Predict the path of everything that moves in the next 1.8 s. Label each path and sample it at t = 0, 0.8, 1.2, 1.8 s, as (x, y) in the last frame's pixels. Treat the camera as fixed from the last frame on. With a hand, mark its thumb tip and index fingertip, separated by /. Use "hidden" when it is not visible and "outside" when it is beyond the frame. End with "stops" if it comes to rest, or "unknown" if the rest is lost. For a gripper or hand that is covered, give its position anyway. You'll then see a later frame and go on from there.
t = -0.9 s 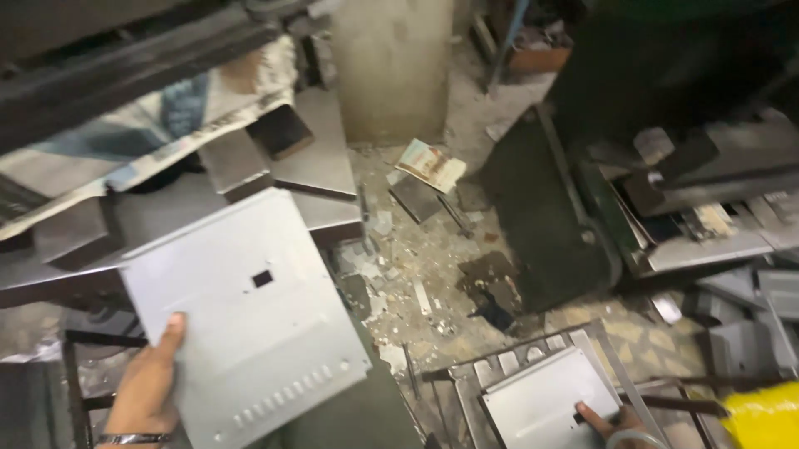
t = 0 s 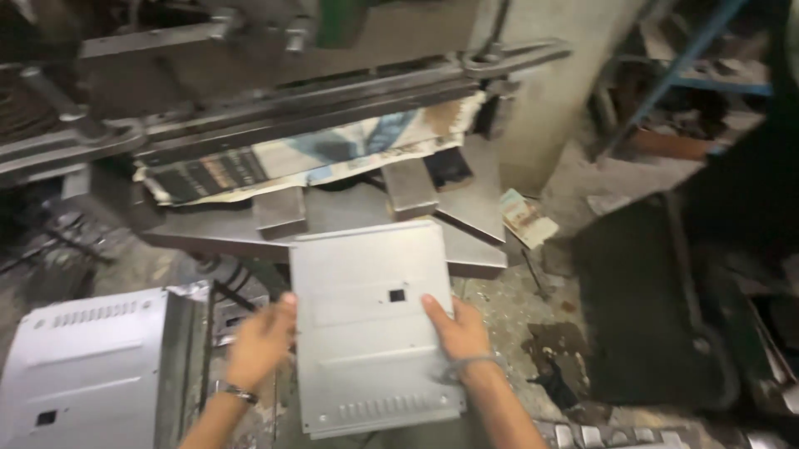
grey metal panel with vents and square hole: (375, 327) (417, 289) (387, 274) (387, 274)
grey metal panel with vents and square hole: (82, 387) (209, 312) (242, 292) (330, 162)
right hand: (428, 301)/(428, 305) (473, 279)/(495, 281) (419, 250)/(396, 254) (416, 164)/(413, 174)

